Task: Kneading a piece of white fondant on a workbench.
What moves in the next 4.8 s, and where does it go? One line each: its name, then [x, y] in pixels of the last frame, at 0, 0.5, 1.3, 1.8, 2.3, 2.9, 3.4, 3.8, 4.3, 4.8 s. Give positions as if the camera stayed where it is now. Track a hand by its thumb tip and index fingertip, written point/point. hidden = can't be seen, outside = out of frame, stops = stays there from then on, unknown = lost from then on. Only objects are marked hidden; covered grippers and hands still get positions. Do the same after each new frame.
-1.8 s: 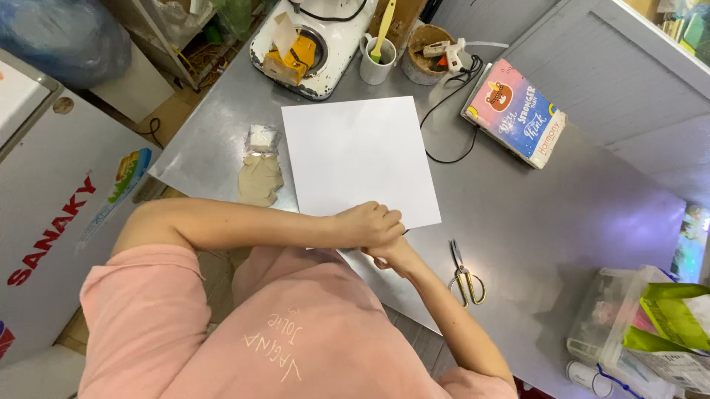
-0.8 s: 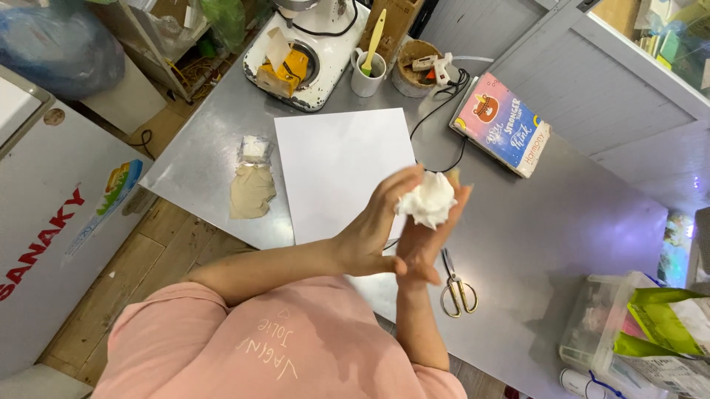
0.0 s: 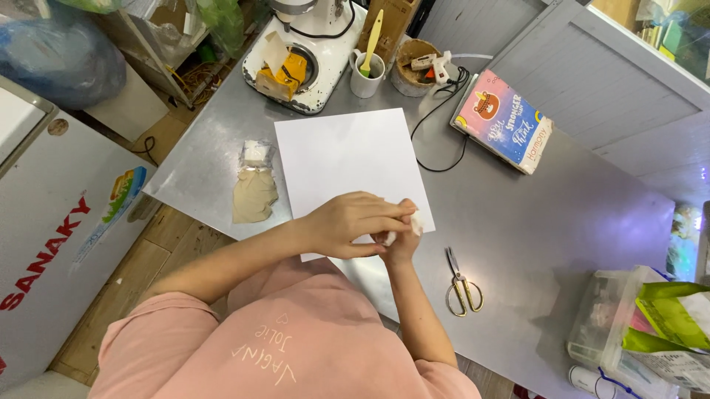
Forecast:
white fondant lump: [408, 225] [372, 235] [362, 211] [365, 218] [366, 196] [354, 203] [347, 207] [358, 244] [402, 229] [414, 211]
left hand: [383, 250]/[405, 228] [366, 236]/[380, 231] [350, 218]/[347, 214] [349, 176]/[364, 157] [347, 170]/[334, 129] [361, 196]/[378, 189] [336, 202]/[334, 198] [347, 262]/[335, 251] [390, 240]/[394, 181] [399, 207]/[423, 182]
right hand: [410, 210]/[399, 218] [361, 257]/[354, 244] [357, 223]/[361, 184] [343, 227]/[348, 186] [348, 202]/[366, 171] [340, 218]/[349, 163] [344, 222]/[347, 210] [356, 254]/[378, 240] [413, 257]/[426, 177] [388, 223]/[397, 188]

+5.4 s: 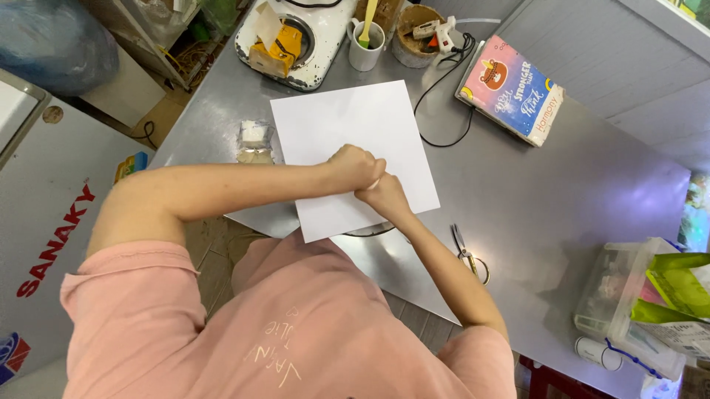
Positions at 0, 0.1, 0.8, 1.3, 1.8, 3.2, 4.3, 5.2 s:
white fondant lump: [374, 183] [371, 177] [382, 225] [388, 243] hidden [413, 175] [362, 180] [430, 169]
left hand: [369, 171]/[365, 169] [365, 171]/[366, 164] [353, 238]/[391, 216] [372, 286]/[420, 235] [362, 216]/[392, 220] [396, 253]/[392, 158] [356, 185]/[361, 177] [398, 201]/[406, 169]
right hand: [358, 192]/[363, 188] [358, 184]/[368, 182] [406, 209]/[411, 217] [378, 279]/[369, 200] [378, 193]/[371, 198] [403, 169]/[411, 142] [361, 192]/[365, 142] [415, 160]/[424, 152]

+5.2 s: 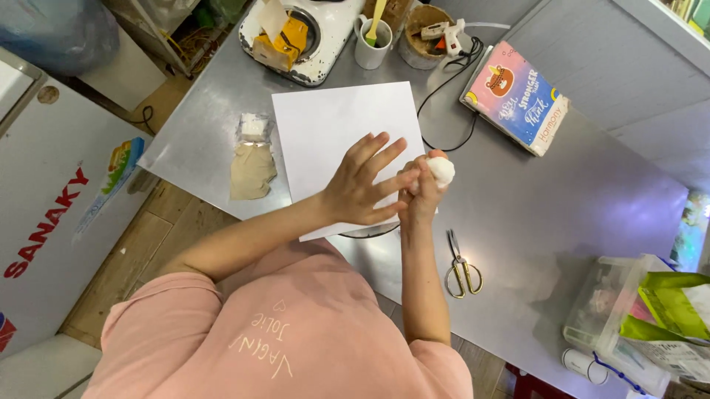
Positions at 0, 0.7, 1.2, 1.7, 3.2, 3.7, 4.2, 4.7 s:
white fondant lump: [438, 172] [373, 201] [397, 173] [413, 177] hidden [393, 184] stops
square white board: [352, 158] [352, 158] [352, 158] [352, 158] [352, 143] [362, 147] [365, 146] [357, 144]
left hand: [405, 204]/[414, 173] [360, 201]/[361, 195] [370, 215]/[397, 162] [370, 211]/[377, 166] [424, 183]/[422, 157] [386, 214]/[414, 156] [393, 185]/[397, 159] [427, 195]/[436, 173]
right hand: [423, 162]/[432, 155] [372, 215]/[368, 205] [400, 198]/[425, 137] [455, 164]/[424, 165] [448, 184]/[421, 155] [458, 178]/[437, 146] [439, 168]/[415, 142] [442, 189]/[422, 160]

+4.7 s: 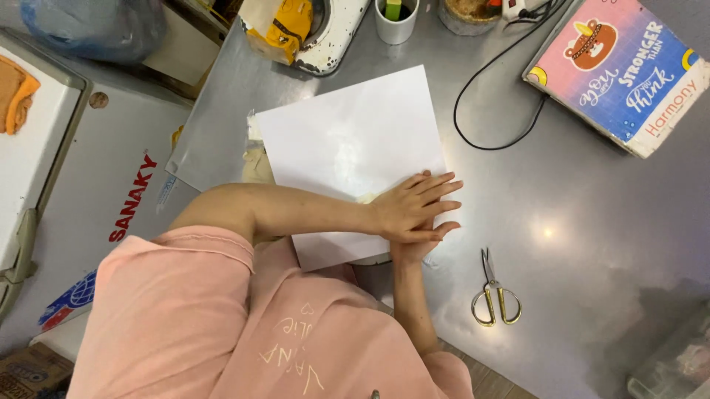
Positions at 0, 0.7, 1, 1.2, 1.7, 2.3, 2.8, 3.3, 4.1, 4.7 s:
white fondant lump: [397, 211] [397, 207] [391, 204] [377, 221] [371, 233] [394, 213] [387, 207] [388, 215] [389, 226] [370, 228]
square white board: [355, 167] [351, 173] [348, 179] [348, 179] [355, 169] [361, 165] [350, 185] [354, 178] [350, 179] [343, 183]
left hand: [438, 235]/[456, 206] [404, 231]/[424, 182] [397, 222]/[413, 178] [386, 214]/[387, 190] [442, 239]/[463, 200] [447, 157]/[449, 142] [386, 220]/[405, 169] [434, 233]/[448, 188] [422, 189]/[427, 165] [375, 203]/[385, 182]
right hand: [460, 227]/[446, 180] [466, 235]/[449, 181] [462, 233]/[446, 184] [443, 222]/[433, 179] [462, 225]/[440, 177] [472, 223]/[454, 173] [453, 212]/[422, 168] [461, 222]/[433, 173] [474, 229]/[460, 177] [422, 214]/[421, 163]

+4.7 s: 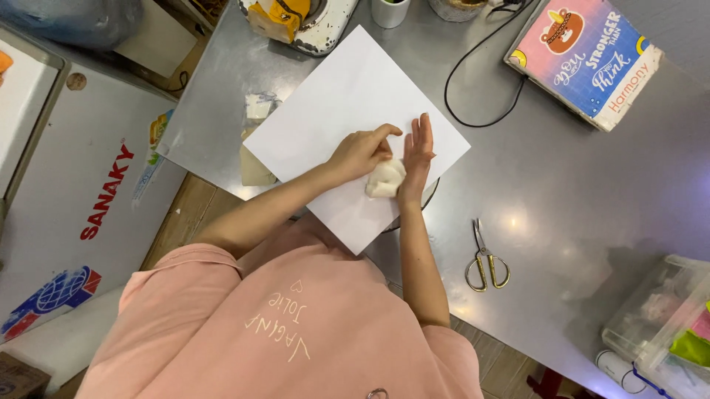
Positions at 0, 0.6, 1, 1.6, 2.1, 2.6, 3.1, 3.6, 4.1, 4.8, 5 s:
white fondant lump: [385, 178] [390, 170] [394, 164] [405, 150] [397, 167] [388, 186] [382, 175] [386, 177] [389, 179] [391, 162] [387, 181]
square white board: [357, 140] [355, 133] [352, 133] [354, 139] [359, 139] [358, 137] [361, 140] [362, 137] [354, 146] [353, 158] [355, 153]
left hand: [388, 156]/[396, 136] [428, 137]/[439, 107] [432, 105]/[426, 82] [410, 175]/[421, 124] [422, 204]/[430, 175] [385, 207]/[392, 165] [384, 184]/[397, 134] [435, 134]/[432, 105] [418, 99]/[416, 90] [396, 174]/[393, 162] [396, 180]/[388, 164]
right hand: [436, 155]/[430, 116] [460, 158]/[432, 123] [438, 166]/[435, 126] [472, 165]/[452, 124] [456, 161]/[434, 126] [457, 163]/[432, 128] [449, 158]/[433, 117] [474, 169]/[456, 130] [470, 163]/[450, 121] [472, 156]/[448, 118] [466, 152]/[439, 117]

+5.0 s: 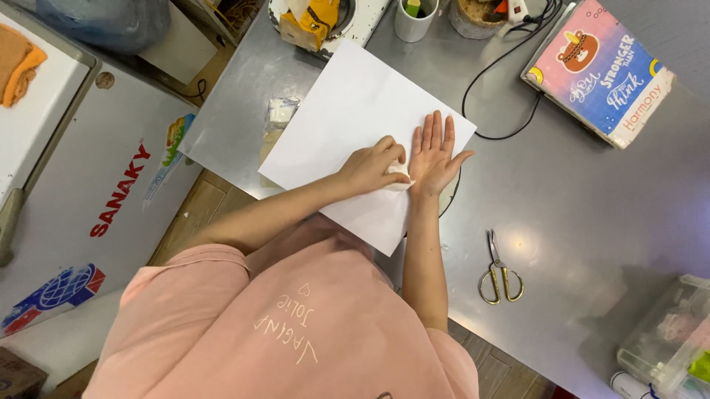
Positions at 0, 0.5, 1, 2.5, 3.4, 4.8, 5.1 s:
white fondant lump: [397, 176] [401, 180] [404, 184] [396, 175] hidden hidden [415, 159]
left hand: [406, 176]/[398, 160] [452, 157]/[457, 135] [446, 129]/[444, 107] [402, 177]/[399, 129] [475, 163]/[475, 137] [480, 139]/[487, 114] [476, 89]/[481, 77]
right hand: [475, 151]/[450, 117] [475, 154]/[453, 118] [480, 161]/[461, 119] [450, 162]/[423, 116] [483, 169]/[460, 130] [484, 163]/[465, 122] [489, 162]/[470, 122]

